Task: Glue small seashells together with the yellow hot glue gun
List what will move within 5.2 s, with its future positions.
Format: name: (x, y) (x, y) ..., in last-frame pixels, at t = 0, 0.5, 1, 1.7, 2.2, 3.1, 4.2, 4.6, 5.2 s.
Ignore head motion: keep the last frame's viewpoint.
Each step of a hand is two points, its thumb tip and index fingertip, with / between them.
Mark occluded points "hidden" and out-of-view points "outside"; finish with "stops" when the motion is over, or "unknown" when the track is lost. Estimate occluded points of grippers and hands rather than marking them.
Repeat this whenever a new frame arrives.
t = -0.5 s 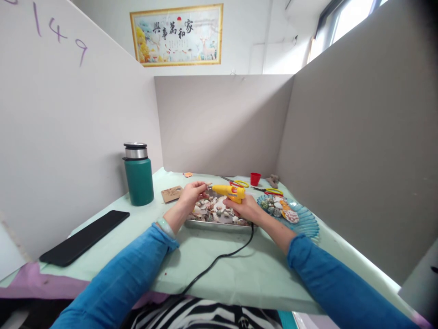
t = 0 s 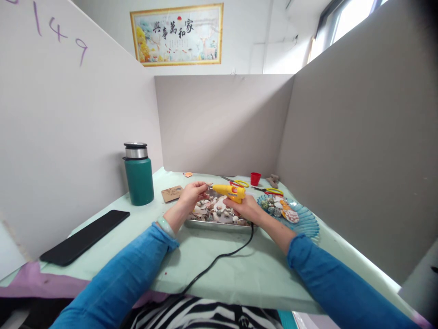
yellow hot glue gun: (231, 191) (231, 191) (230, 191) (218, 204) (211, 210) stops
small seashell piece: (209, 185) (209, 185) (208, 184) (203, 178) (209, 181) (217, 191) stops
left hand: (211, 187)/(208, 187) (211, 186)/(209, 187) (210, 186)/(209, 186) (205, 180)/(203, 179) (211, 183)/(210, 182) (217, 190)/(216, 190) (222, 193)/(219, 193) stops
right hand: (224, 201)/(230, 208) (224, 202)/(230, 208) (224, 202)/(230, 208) (218, 205)/(219, 206) (230, 212)/(228, 212) (220, 194)/(220, 195) (219, 194)/(224, 199) stops

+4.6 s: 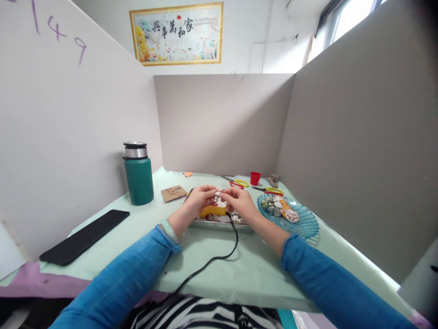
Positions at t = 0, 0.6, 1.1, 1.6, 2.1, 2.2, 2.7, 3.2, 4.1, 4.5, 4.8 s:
right hand: (219, 194)/(222, 197) (220, 196)/(222, 199) (223, 193)/(223, 187) (224, 194)/(221, 189) (224, 194)/(222, 188) (224, 194)/(221, 188) (225, 194)/(221, 189) (225, 193)/(224, 189) (222, 196)/(221, 188) stops

